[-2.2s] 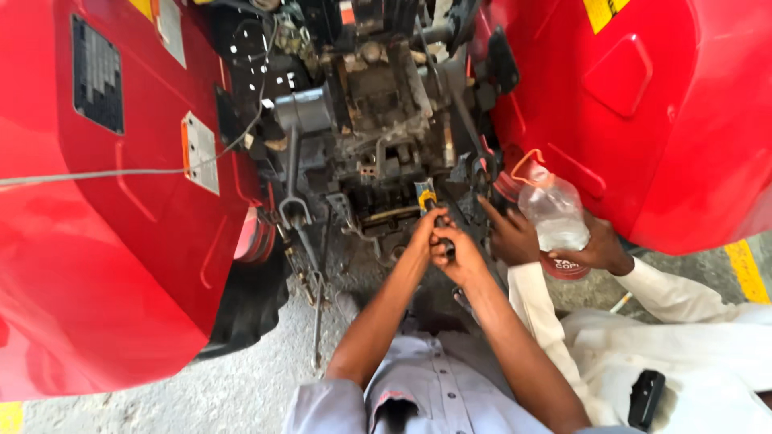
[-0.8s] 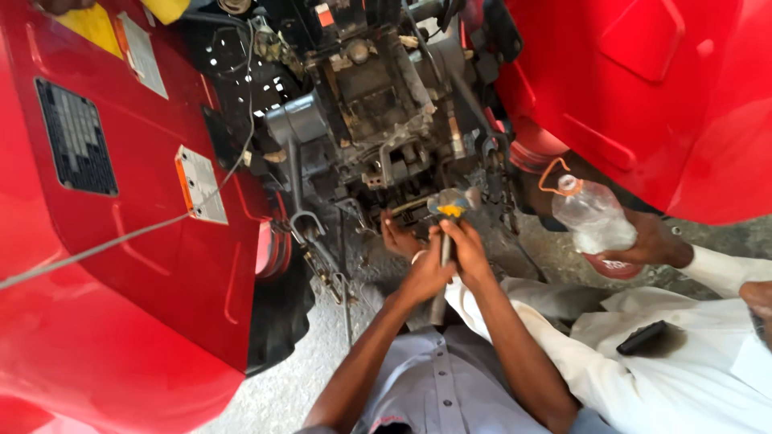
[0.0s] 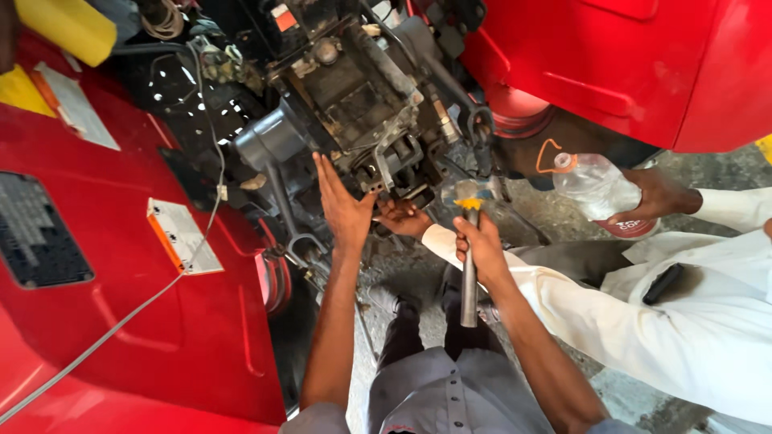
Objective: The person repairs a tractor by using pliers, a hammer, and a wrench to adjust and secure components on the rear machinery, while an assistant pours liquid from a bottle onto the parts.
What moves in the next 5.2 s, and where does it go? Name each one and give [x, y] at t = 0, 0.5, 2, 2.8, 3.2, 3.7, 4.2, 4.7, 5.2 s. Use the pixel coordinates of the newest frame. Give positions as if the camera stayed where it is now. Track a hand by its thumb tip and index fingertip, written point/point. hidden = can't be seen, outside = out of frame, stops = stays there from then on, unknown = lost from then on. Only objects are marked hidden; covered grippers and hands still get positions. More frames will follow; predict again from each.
metal hammer with yellow collar: [470, 235] [463, 186] [467, 175] [473, 195] [475, 194] [437, 178] [454, 207] [449, 197] [457, 202]
left hand: [375, 190]/[322, 156] [384, 184]/[336, 152] [383, 170]/[331, 138] [382, 169]/[327, 141] [382, 169]/[326, 139] [376, 174]/[315, 141] [374, 171]/[320, 141] stops
right hand: [457, 219]/[464, 219] [444, 179]/[450, 193] [449, 166]/[449, 179] [448, 183]/[450, 172] [441, 180]/[443, 175] [423, 175]/[427, 176] [443, 200]/[442, 205] [426, 207]/[432, 222] [423, 193]/[422, 206]

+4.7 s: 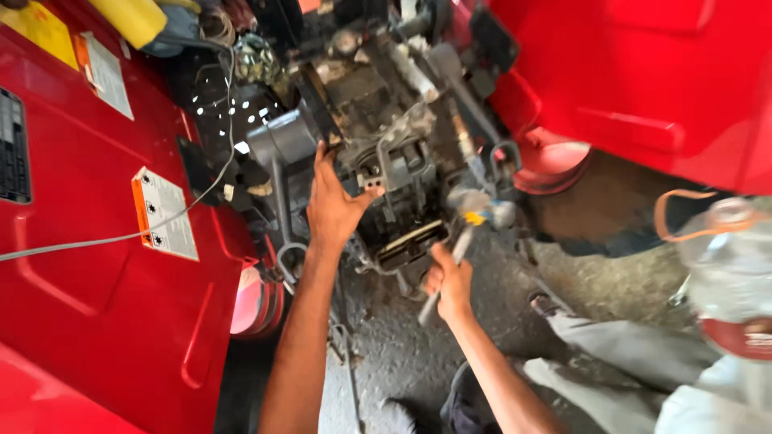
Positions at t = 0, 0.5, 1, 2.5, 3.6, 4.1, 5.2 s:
metal hammer with yellow collar: [466, 237] [474, 240] [440, 233] [429, 231] [460, 251] [437, 222] [440, 232]
right hand: [438, 246]/[444, 264] [436, 227]/[434, 241] [407, 217]/[404, 237] [392, 211]/[392, 234] [434, 226]/[423, 242] [400, 212]/[401, 233] [407, 211]/[404, 233]

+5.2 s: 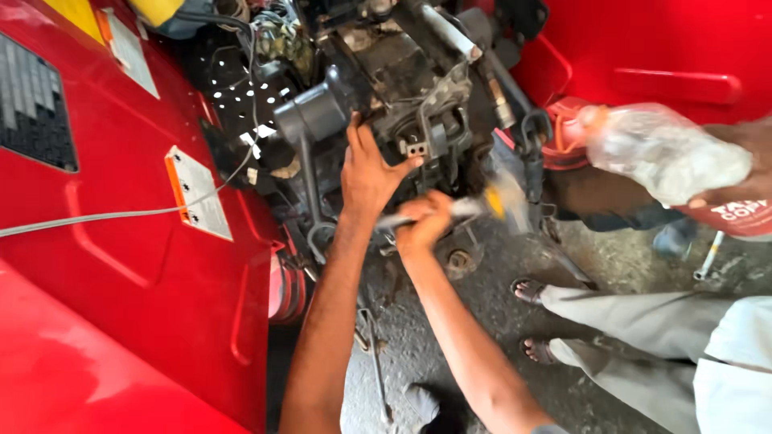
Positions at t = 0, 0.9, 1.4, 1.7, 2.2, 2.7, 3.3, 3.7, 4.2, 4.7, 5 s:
metal hammer with yellow collar: [472, 206] [488, 237] [476, 229] [480, 224] [484, 218] [477, 219] [466, 293] [440, 253] [416, 231] [414, 255] [414, 320]
left hand: [421, 162]/[365, 120] [420, 167]/[370, 119] [404, 176]/[355, 135] [402, 190]/[356, 152] [398, 189]/[352, 152] [399, 188]/[345, 147] [395, 184]/[345, 144] [393, 181]/[362, 151] [397, 179]/[365, 148] [398, 182]/[368, 154] [395, 179]/[366, 146]
right hand: [436, 188]/[435, 210] [471, 257]/[467, 260] [465, 235]/[471, 242] [480, 239]/[482, 244] [486, 230]/[497, 239] [474, 225]/[487, 233] [440, 288]/[454, 293] [414, 249]/[420, 259] [403, 230]/[402, 241] [402, 240]/[409, 254] [397, 309]/[403, 312]

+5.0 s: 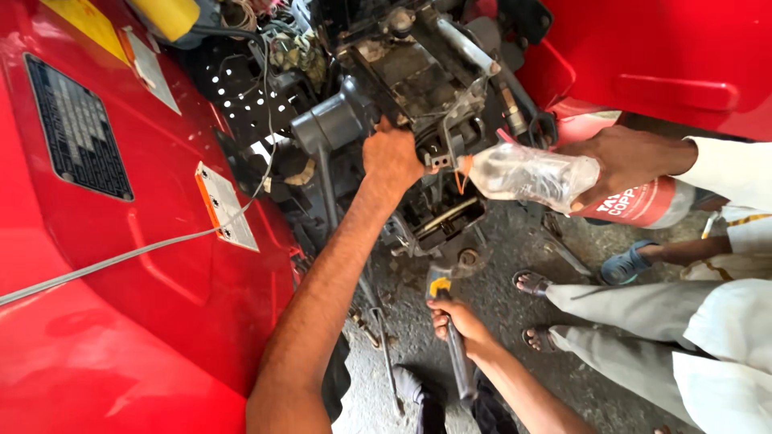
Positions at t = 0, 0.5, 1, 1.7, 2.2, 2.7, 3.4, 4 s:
metal hammer with yellow collar: [448, 313] [440, 242] [440, 245] [434, 233] [455, 247] [459, 224] [463, 221] [452, 233]
left hand: [434, 169]/[403, 135] [436, 169]/[400, 141] [435, 170]/[401, 140] [434, 169]/[397, 139] [431, 167]/[401, 144] [428, 166]/[403, 144] [410, 154]/[403, 140] [426, 166]/[400, 143]
right hand: [430, 302]/[435, 305] [431, 246]/[434, 247] [429, 245]/[432, 246] [427, 246]/[431, 245] [433, 246]/[445, 258] [435, 225]/[440, 236] [441, 229]/[447, 234] [425, 225]/[428, 232]

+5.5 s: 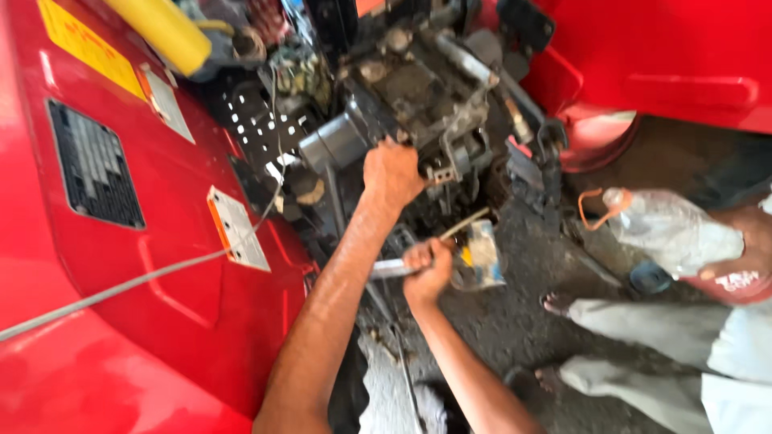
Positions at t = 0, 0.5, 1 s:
metal hammer with yellow collar: [446, 259] [421, 244] [438, 254]

